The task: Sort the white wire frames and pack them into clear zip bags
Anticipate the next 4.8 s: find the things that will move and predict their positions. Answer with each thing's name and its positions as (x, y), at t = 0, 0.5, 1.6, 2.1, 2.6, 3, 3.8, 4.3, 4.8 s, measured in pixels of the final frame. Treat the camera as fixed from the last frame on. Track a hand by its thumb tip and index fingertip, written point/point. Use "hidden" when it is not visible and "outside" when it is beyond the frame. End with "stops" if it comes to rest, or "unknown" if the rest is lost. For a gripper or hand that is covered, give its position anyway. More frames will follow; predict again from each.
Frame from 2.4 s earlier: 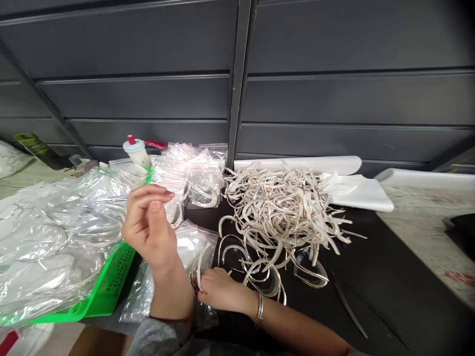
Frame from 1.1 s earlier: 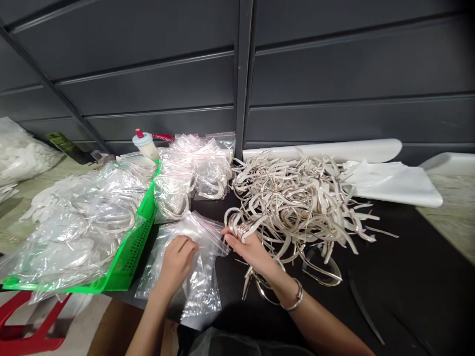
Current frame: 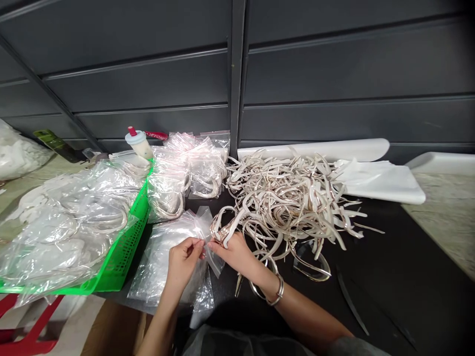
bundle of white wire frames: (224, 229) (224, 230) (254, 227) (238, 245) (211, 245) (184, 246) (201, 256) (213, 263) (217, 262)
clear zip bag: (206, 253) (206, 265) (210, 260) (208, 270) (209, 258) (181, 257) (197, 247) (207, 250) (207, 251)
left hand: (204, 242)/(205, 249) (208, 242)/(207, 251) (203, 232)/(204, 232) (214, 232)/(216, 229) (208, 239)/(212, 233) (163, 228)/(167, 237) (186, 226)/(181, 220) (200, 241)/(198, 231) (189, 229)/(189, 228)
right hand: (210, 243)/(209, 249) (208, 249)/(209, 250) (247, 229)/(240, 223) (214, 250)/(206, 249) unknown

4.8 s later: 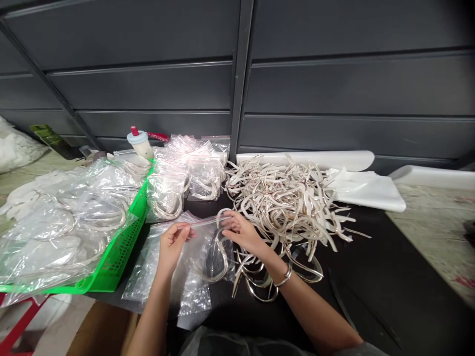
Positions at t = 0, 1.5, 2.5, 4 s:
bundle of white wire frames: (215, 262) (199, 192) (198, 186) (198, 186)
clear zip bag: (206, 250) (200, 182) (202, 173) (202, 173)
left hand: (190, 228)/(190, 227) (190, 164)/(188, 163) (224, 180)/(224, 170) (213, 182)/(219, 174)
right hand: (224, 231)/(223, 218) (291, 248)/(287, 248) (277, 200)/(273, 187) (292, 181)/(284, 173)

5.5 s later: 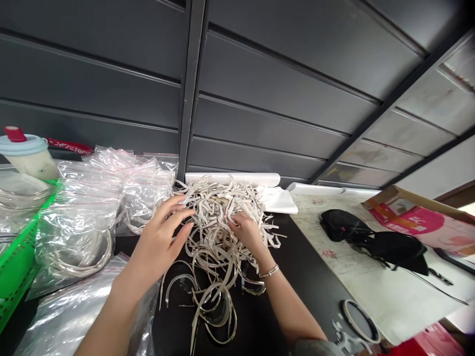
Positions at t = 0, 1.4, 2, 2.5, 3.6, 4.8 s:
bundle of white wire frames: hidden (200, 205) (217, 220) (199, 202) (213, 210) (201, 212)
left hand: (191, 223)/(197, 213) (203, 218)/(199, 223) (221, 232)/(217, 235) (201, 214)/(197, 215) (216, 222)/(214, 221) (203, 214)/(203, 217)
right hand: (231, 221)/(231, 225) (239, 230)/(233, 231) (236, 246)/(224, 245) (235, 241)/(229, 244) (231, 229)/(226, 234) (248, 205)/(248, 206)

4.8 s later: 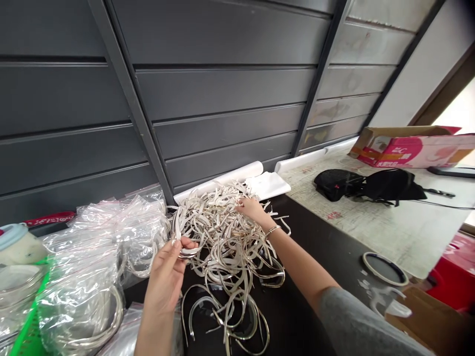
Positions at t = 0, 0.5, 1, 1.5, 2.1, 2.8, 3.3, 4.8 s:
bundle of white wire frames: (182, 239) (184, 239) (205, 238) (201, 236) (203, 229) (198, 232) (207, 235) (180, 242)
left hand: (183, 241)/(187, 242) (185, 240)/(191, 242) (208, 246)/(215, 251) (211, 249)/(216, 249) (207, 244)/(213, 237) (211, 247)/(211, 233) (217, 253)/(218, 234) (171, 240)/(176, 228)
right hand: (239, 205)/(240, 207) (235, 215)/(237, 221) (234, 237)/(242, 248) (225, 231)/(225, 240) (209, 245)/(210, 248) (221, 235)/(216, 239) (209, 251)/(211, 256) (236, 200)/(234, 196)

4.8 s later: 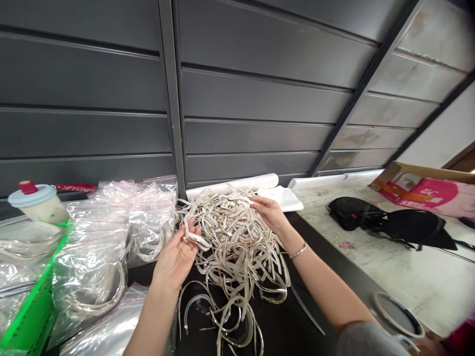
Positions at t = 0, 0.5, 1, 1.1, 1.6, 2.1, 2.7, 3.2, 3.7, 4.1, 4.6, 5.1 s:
bundle of white wire frames: (193, 233) (218, 243) (199, 233) (199, 234) (196, 233) (202, 234) (200, 235) (197, 234) (199, 237) (196, 236) (201, 223) (215, 229)
left hand: (185, 229)/(191, 219) (213, 237)/(220, 230) (191, 231)/(198, 221) (192, 232)/(198, 221) (190, 232)/(198, 221) (196, 233)/(204, 224) (195, 233)/(202, 224) (194, 232)/(200, 223) (197, 231)/(202, 224) (194, 231)/(200, 224) (209, 238)/(216, 233) (221, 244)/(231, 244)
right hand: (253, 205)/(250, 201) (249, 246)/(249, 246) (261, 224)/(257, 224) (268, 209)/(264, 209) (255, 198)/(257, 202) (262, 212)/(261, 209) (262, 189)/(263, 187) unknown

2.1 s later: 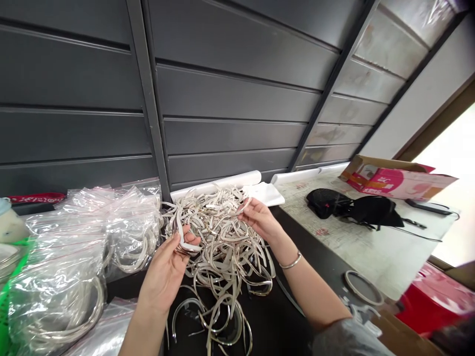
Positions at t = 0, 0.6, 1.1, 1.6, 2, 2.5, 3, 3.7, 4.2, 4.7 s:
bundle of white wire frames: (185, 238) (183, 239) (180, 238) (182, 242) (178, 241) (183, 227) (198, 231) (170, 228) (164, 217) (176, 255)
left hand: (179, 238)/(186, 228) (178, 238)/(185, 227) (177, 237)/(183, 227) (179, 236)/(184, 228) (176, 236)/(182, 228) (191, 242)/(199, 236) (204, 246)/(214, 245) (180, 243)/(184, 237) (166, 215)/(167, 210) (186, 277)/(187, 266)
right hand: (244, 209)/(244, 206) (246, 187)/(247, 185) unknown

